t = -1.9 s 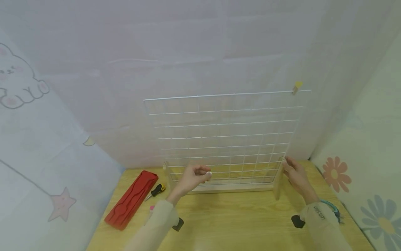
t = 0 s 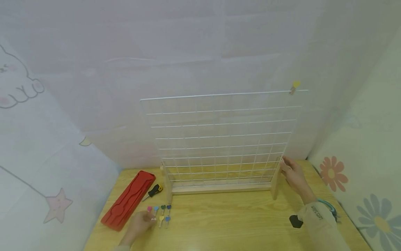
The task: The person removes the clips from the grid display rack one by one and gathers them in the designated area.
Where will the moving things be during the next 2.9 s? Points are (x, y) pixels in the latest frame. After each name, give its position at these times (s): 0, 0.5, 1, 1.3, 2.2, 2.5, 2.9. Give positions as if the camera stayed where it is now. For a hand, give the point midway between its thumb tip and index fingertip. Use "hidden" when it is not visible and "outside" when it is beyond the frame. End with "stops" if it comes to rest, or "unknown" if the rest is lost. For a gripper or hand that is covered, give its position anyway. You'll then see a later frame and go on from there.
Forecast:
left hand: (150, 219) (150, 221) (149, 220) (149, 219) (178, 176) (197, 161) (217, 144)

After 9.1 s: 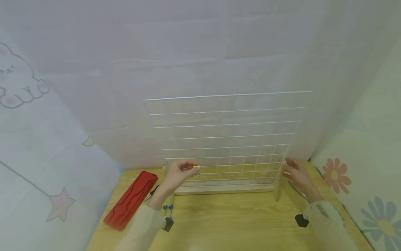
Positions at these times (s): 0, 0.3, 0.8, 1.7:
yellow heart clip: (197, 168) (187, 178) (159, 203) (149, 219)
left hand: (194, 168) (183, 178) (156, 202) (143, 219)

